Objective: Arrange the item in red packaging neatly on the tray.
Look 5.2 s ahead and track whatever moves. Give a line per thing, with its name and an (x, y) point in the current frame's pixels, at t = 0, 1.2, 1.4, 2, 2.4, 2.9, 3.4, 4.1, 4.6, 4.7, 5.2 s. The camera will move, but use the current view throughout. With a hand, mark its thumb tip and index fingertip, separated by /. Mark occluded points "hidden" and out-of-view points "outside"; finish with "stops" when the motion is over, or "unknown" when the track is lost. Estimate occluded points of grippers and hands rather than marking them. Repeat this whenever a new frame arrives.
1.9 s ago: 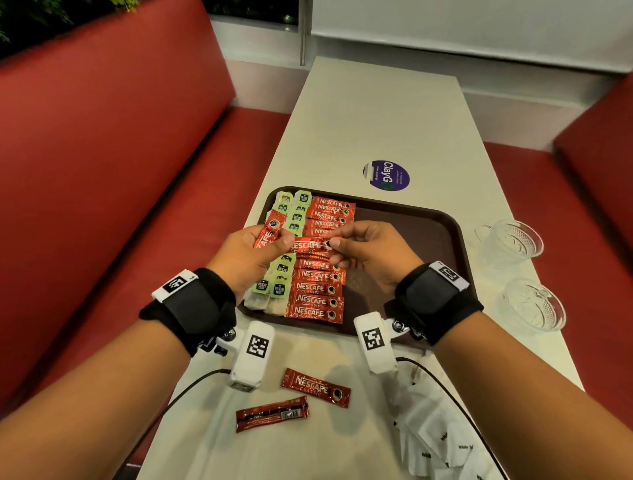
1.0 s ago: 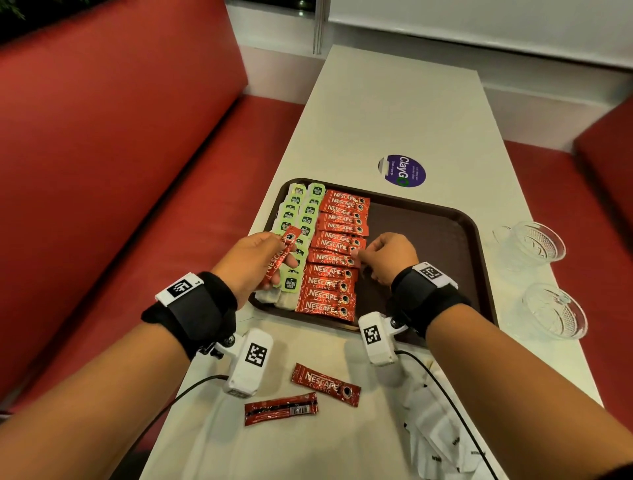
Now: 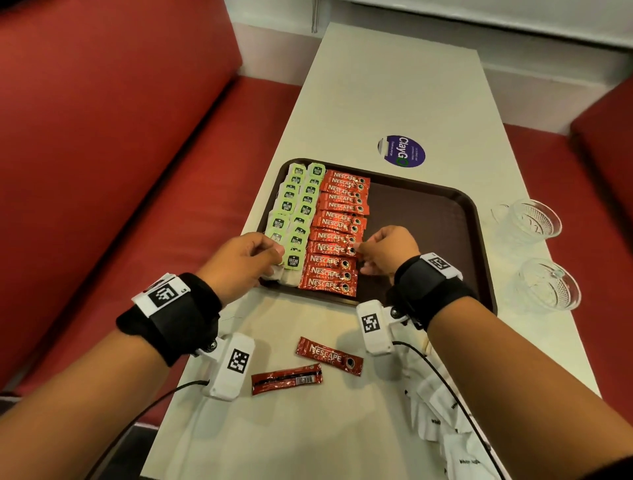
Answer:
red Nescafe sachet: (329, 355) (336, 275) (338, 261) (330, 259) hidden hidden hidden hidden hidden hidden hidden
red Nescafe sachet: (287, 378) (293, 314) (288, 282) (291, 248) (307, 255) (327, 249) (328, 258) (321, 269) (304, 243) (303, 241) (337, 262)
left hand: (281, 244)/(281, 254) (299, 308)/(300, 302) (293, 276)/(291, 268) (289, 243)/(288, 234) (309, 242)/(316, 235) (305, 253)/(307, 254) (303, 249)/(296, 245) (333, 267)/(327, 263) (313, 238)/(309, 237) (310, 236)/(307, 233) (295, 239)/(283, 235)
right hand: (353, 243)/(364, 246) (357, 276)/(357, 277) (358, 256)/(359, 258) (341, 257)/(354, 251) (328, 225)/(330, 229) (349, 249)/(348, 243) (349, 265)/(347, 256) (340, 243)/(339, 239) (330, 256)/(332, 257) (324, 266)/(327, 262) (364, 265)/(360, 268)

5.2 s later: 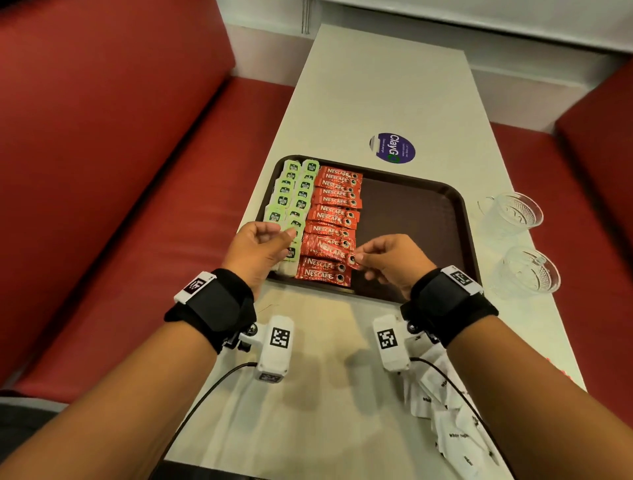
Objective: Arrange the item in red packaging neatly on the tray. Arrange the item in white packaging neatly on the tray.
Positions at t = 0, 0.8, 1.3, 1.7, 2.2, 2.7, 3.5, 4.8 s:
bunch of white sugar packets: hidden hidden (454, 366) (460, 357) (459, 361) (424, 323) (345, 226) (335, 179)
left hand: (291, 230)/(280, 227) (318, 279)/(318, 283) (452, 358)/(430, 321) (472, 397)/(439, 320) (464, 383)/(449, 350) (451, 331)/(410, 302) (364, 220)/(350, 210) (343, 176)/(334, 168)
right hand: (357, 255)/(354, 257) (408, 283)/(422, 291) (484, 406)/(484, 363) (486, 403)/(482, 362) (478, 387)/(483, 363) (461, 323)/(463, 327) (401, 224)/(401, 226) (360, 160)/(360, 176)

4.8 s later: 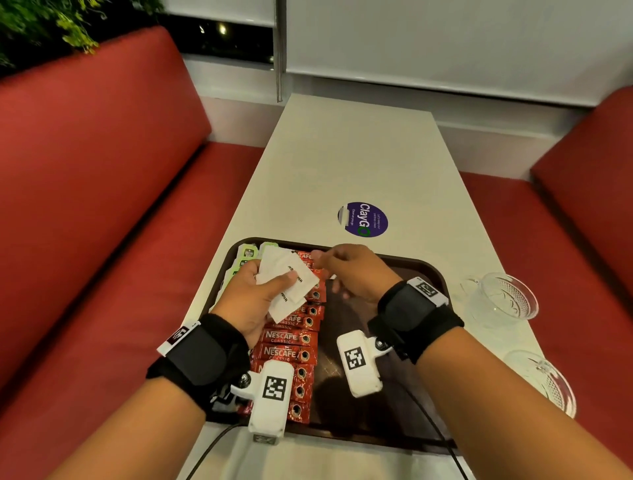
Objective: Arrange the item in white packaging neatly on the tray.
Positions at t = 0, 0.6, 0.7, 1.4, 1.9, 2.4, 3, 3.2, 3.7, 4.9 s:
bunch of white sugar packets: (285, 281) (277, 282) (283, 283) (286, 289) (286, 290) (293, 291) (294, 283) (296, 284) (273, 284) (306, 277)
white sugar packet: (298, 274) (314, 270) (315, 269) (347, 273) (364, 272) (367, 271) (367, 271) (367, 271) (367, 271) hidden
white sugar packet: hidden hidden hidden hidden hidden hidden (319, 292) (323, 307) (346, 278) hidden
left hand: (295, 275)/(286, 262) (283, 269)/(282, 262) (296, 271)/(289, 262) (304, 288)/(294, 275) (300, 285)/(292, 272) (295, 290)/(297, 279) (314, 289)/(297, 268) (318, 298)/(303, 273) (291, 289)/(281, 271) (305, 280)/(306, 263)
right hand: (315, 254)/(318, 269) (326, 267)/(322, 264) (325, 269)/(325, 268) (362, 279)/(364, 277) (376, 277)/(378, 272) (372, 252)/(384, 261) (319, 280)/(328, 281) (324, 288)/(330, 283) (356, 288)/(361, 281) (328, 273)/(330, 273)

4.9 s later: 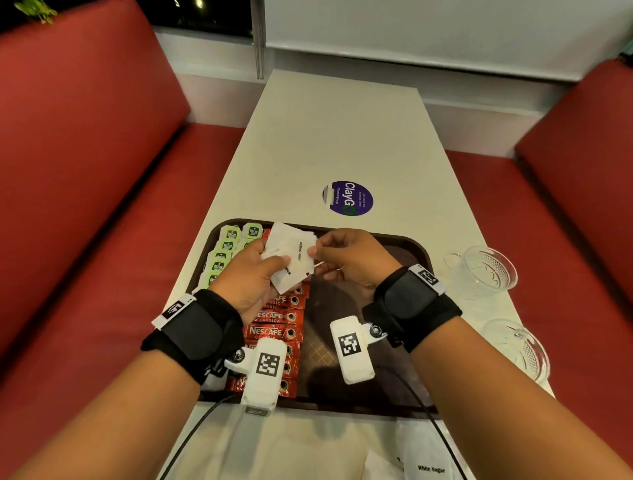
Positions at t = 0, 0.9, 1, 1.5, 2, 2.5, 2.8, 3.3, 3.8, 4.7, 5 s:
bunch of white sugar packets: (289, 255) (290, 246) (293, 247) (267, 244) (274, 252) (284, 279) (283, 272) (272, 263) (267, 269) hidden hidden
white sugar packet: (301, 252) (310, 268) (311, 270) (357, 252) (353, 263) hidden hidden hidden hidden hidden hidden
white sugar packet: hidden hidden hidden hidden hidden (307, 252) (314, 263) (328, 263) (326, 270) stops
white sugar packet: hidden hidden hidden hidden hidden hidden hidden hidden hidden (325, 260) (361, 271)
left hand: (288, 258)/(289, 241) (306, 256)/(298, 234) (308, 259)/(302, 236) (286, 249)/(275, 234) (281, 255)/(281, 243) (297, 266)/(301, 248) (310, 264)/(303, 251) (293, 257)/(287, 248) (277, 256)/(279, 254) (289, 278)/(292, 262) (284, 277)/(281, 264)
right hand: (311, 250)/(314, 251) (310, 249)/(318, 250) (311, 252)/(319, 249) (366, 254)/(370, 252) (360, 262)/(373, 266) (320, 248)/(319, 249) (325, 249)/(320, 250) (342, 277)/(343, 274) (339, 280)/(342, 275) (340, 259)/(341, 258) (373, 272)/(373, 272)

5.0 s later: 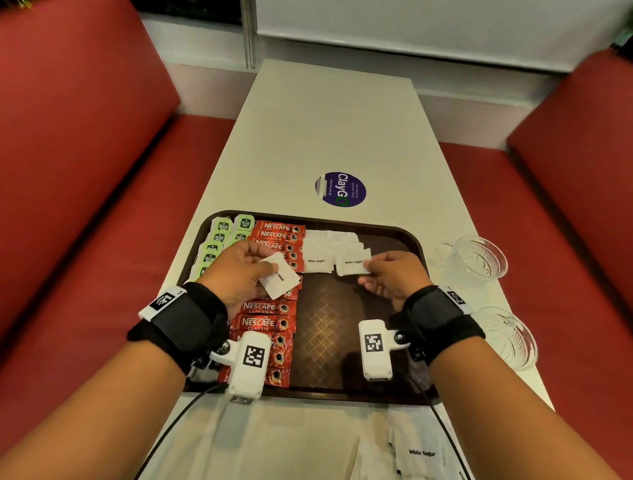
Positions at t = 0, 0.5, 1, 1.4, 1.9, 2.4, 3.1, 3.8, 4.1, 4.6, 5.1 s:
white sugar packet: (280, 276) (287, 272) (307, 282) (309, 264) (321, 274) stops
bunch of white sugar packets: hidden hidden hidden hidden hidden hidden outside outside (338, 456) (349, 365) (302, 300)
white sugar packet: hidden hidden hidden hidden hidden hidden hidden hidden outside (392, 426) (341, 334)
left hand: (276, 268)/(273, 255) (277, 259)/(273, 256) (299, 261)/(295, 257) (298, 270)/(297, 260) (277, 262)/(278, 260) (282, 275)/(285, 275) outside/(391, 447) outside/(358, 474) (342, 465)/(339, 452) (348, 351)/(367, 342) (310, 305)/(303, 280)
right hand: (365, 263)/(365, 263) (361, 262)/(367, 269) (301, 258)/(308, 259) (319, 261)/(324, 264) (332, 277)/(334, 277) (334, 279)/(347, 286) outside outside outside (368, 397)/(375, 383) (344, 322)/(344, 313)

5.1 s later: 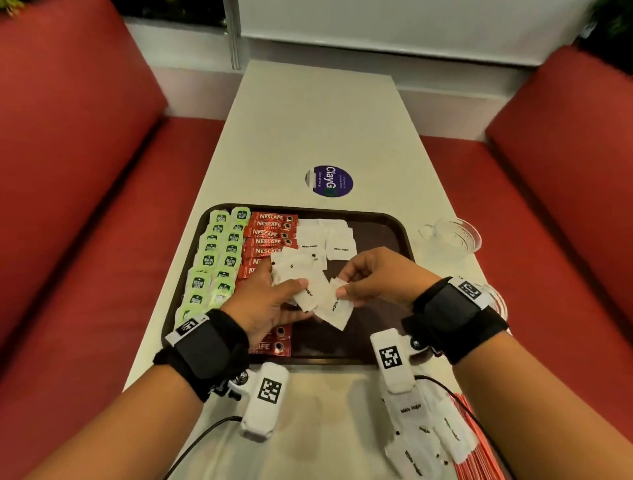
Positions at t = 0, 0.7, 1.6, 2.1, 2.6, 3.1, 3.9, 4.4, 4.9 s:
bunch of white sugar packets: (300, 277) (278, 256) (272, 257) (277, 257) (262, 247) (250, 255) (264, 267) (236, 252) (255, 252)
white sugar packet: (335, 305) (352, 266) (342, 256) (342, 257) hidden hidden hidden hidden hidden
white sugar packet: hidden hidden hidden hidden (295, 250) (311, 263) (297, 292) (312, 267) (313, 272)
left hand: (307, 280)/(299, 260) (281, 256)/(274, 239) (272, 256)/(265, 244) (277, 256)/(271, 241) (269, 247)/(262, 236) (255, 254)/(247, 242) (279, 280)/(267, 254) (249, 255)/(237, 238) (255, 254)/(252, 247)
right hand: (338, 294)/(338, 287) (346, 269)/(344, 247) (339, 246)/(327, 239) (337, 248)/(332, 242) (301, 253)/(301, 251) (324, 262)/(324, 260) (310, 288)/(313, 285) (321, 268)/(327, 268) (319, 271)/(333, 267)

